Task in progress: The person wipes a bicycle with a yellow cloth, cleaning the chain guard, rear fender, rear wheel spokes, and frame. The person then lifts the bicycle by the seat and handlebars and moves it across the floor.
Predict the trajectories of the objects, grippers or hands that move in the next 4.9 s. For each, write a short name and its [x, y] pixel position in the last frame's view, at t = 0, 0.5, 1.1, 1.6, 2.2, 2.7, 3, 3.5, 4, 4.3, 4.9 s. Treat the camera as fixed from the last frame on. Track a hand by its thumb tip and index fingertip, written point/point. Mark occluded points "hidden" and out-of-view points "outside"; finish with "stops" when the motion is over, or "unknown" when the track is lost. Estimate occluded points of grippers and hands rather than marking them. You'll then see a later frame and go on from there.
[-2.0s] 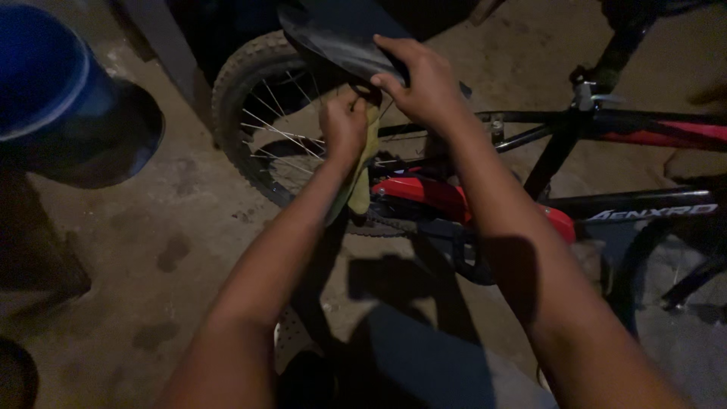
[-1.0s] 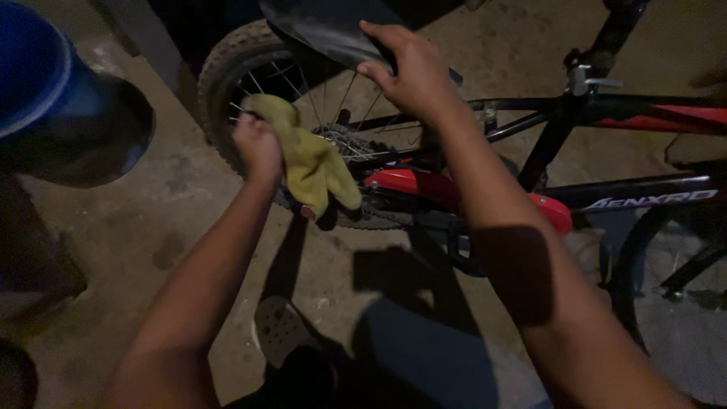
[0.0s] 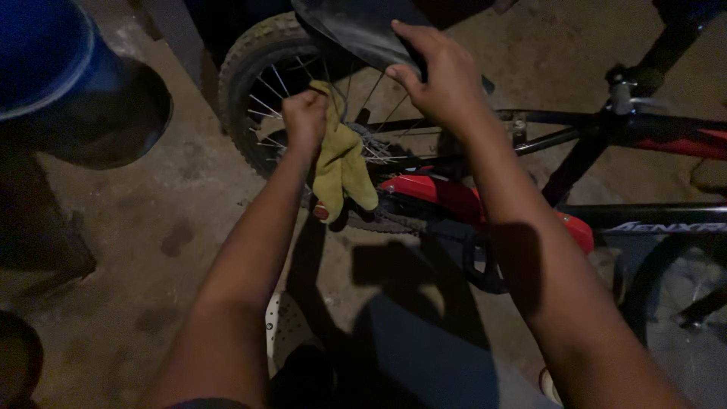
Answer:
yellow cloth: [341, 165] [345, 169] [337, 150] [361, 153] [356, 172] [357, 180] [323, 146] [326, 153] [329, 163] [332, 170] [323, 155]
left hand: [323, 100]/[322, 112] [336, 108]/[331, 111] [283, 80]/[285, 73] [343, 75]/[342, 67] [344, 94]/[345, 96] [346, 104]/[344, 95] [272, 87]/[265, 67] [275, 77]/[279, 84] [301, 113]/[297, 113] [310, 138]/[300, 125] [272, 72]/[273, 76]

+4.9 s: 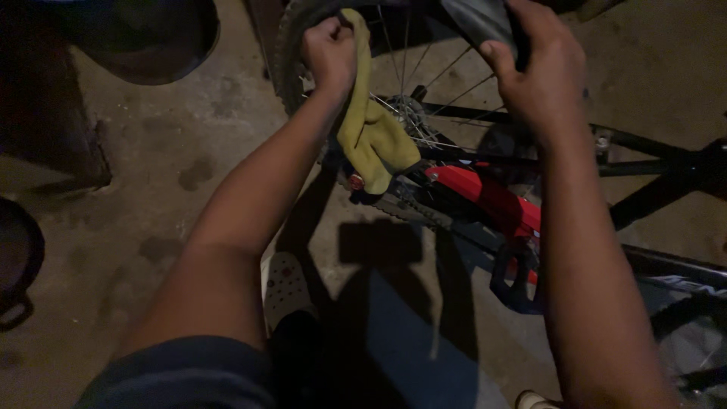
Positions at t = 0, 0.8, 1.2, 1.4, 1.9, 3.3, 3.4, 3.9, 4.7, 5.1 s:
yellow cloth: [373, 131] [357, 135] [366, 135] [368, 135] [376, 151] [377, 155] [378, 156] [368, 144] [374, 156] [382, 152]
left hand: [344, 28]/[344, 32] [287, 78]/[299, 74] [314, 53]/[320, 51] [321, 44]/[327, 45] [359, 96]/[365, 98] [376, 120]/[382, 116] [376, 119]/[384, 115] [348, 93]/[354, 85] [363, 114]/[360, 116] [370, 101]/[372, 93]
right hand: [492, 49]/[514, 6] [489, 49]/[511, 5] [493, 52]/[513, 5] [493, 50]/[517, 4] [494, 50]/[515, 4] [500, 50]/[518, 3] [499, 50]/[517, 3] [495, 48]/[517, 0] [496, 51]/[522, 16] [493, 49]/[518, 20]

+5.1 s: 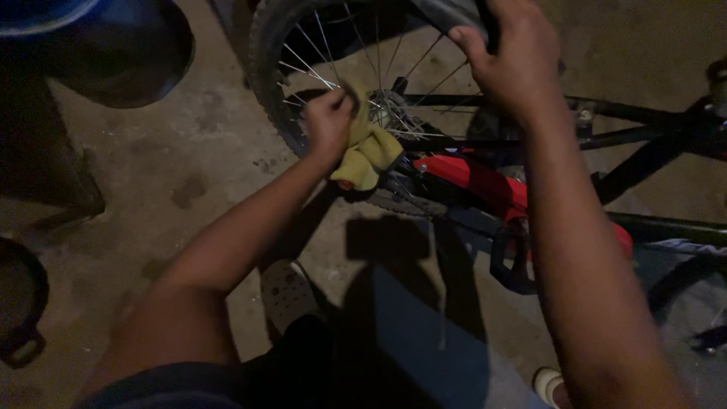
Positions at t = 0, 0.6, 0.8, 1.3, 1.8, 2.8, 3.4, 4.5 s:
yellow cloth: [366, 150] [362, 156] [359, 156] [367, 146] [364, 149] [351, 133] [353, 149] [352, 139]
left hand: [348, 101]/[349, 93] [378, 119]/[376, 110] [372, 119]/[374, 112] [372, 85]/[375, 94] [376, 98]/[376, 102] [284, 50]/[291, 46] [306, 121]/[313, 117] [283, 87]/[284, 85]
right hand: [460, 35]/[481, 3] [463, 34]/[483, 3] [462, 36]/[484, 4] [461, 35]/[483, 2] [460, 36]/[481, 4] [461, 23]/outside [462, 30]/outside [455, 27]/outside

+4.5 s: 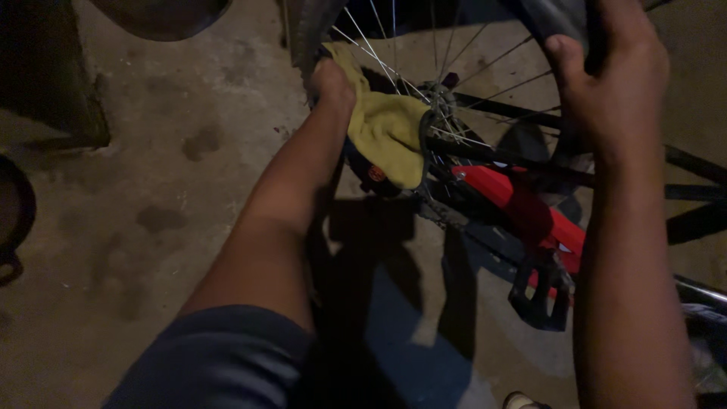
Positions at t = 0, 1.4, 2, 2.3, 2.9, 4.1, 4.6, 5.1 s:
yellow cloth: [386, 130] [388, 132] [388, 143] [353, 151] [325, 144] [377, 141] [354, 136] [369, 119]
left hand: [329, 59]/[330, 57] [342, 63]/[347, 58] [353, 123]/[358, 117] [312, 127]/[322, 122] [308, 111]/[320, 110] [373, 104]/[382, 105] [337, 95]/[339, 94] [367, 119]/[376, 117]
right hand: [562, 51]/outside [575, 51]/[604, 1] [565, 52]/[600, 3] [566, 53]/outside [567, 55]/[597, 5] [567, 63]/[605, 20] [571, 65]/[606, 22] [565, 65]/[599, 17]

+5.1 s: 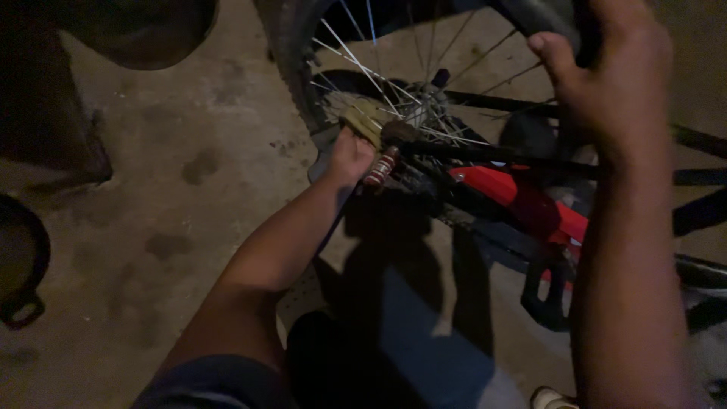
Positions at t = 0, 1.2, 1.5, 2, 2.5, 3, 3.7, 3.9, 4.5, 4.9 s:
yellow cloth: [361, 125] [359, 151] [317, 148] [417, 186] [487, 279] [613, 305] [557, 223] [585, 229] outside [705, 213]
left hand: [359, 125]/[368, 122] [350, 124]/[359, 121] [317, 98]/[327, 108] [467, 149]/[472, 149] [488, 170]/[483, 172] [497, 183]/[498, 164] [527, 173]/[535, 157] [525, 167]/[525, 149] [603, 161]/[563, 151] [633, 166]/[597, 148]
right hand: [546, 53]/[576, 0] [553, 55]/[592, 2] [552, 57]/outside [485, 258]/[531, 204] [513, 246]/[506, 232] outside [545, 184]/[562, 160] [610, 191]/[625, 159] outside outside

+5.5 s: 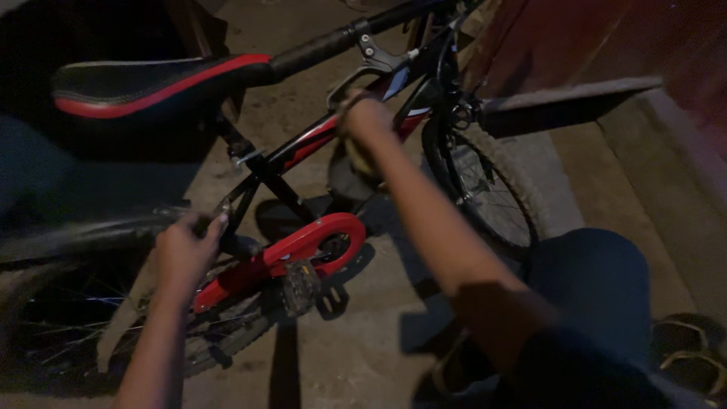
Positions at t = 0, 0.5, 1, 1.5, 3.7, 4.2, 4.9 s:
yellow cloth: [354, 157] [329, 209] [499, 220] [442, 247] [493, 172] [510, 241] [460, 208]
red and black bicycle: [286, 193] [286, 193] [286, 193] [286, 193] [288, 210] [284, 213] [279, 217]
left hand: [223, 218]/[212, 220] [216, 198]/[197, 179] [158, 211]/[140, 195] [139, 303]/[125, 307] unknown
right hand: [344, 106]/[349, 104] [322, 195]/[319, 189] [496, 180]/[493, 183] [444, 198]/[436, 197] [495, 92]/[491, 94] [512, 196]/[516, 195] [461, 156]/[462, 155]

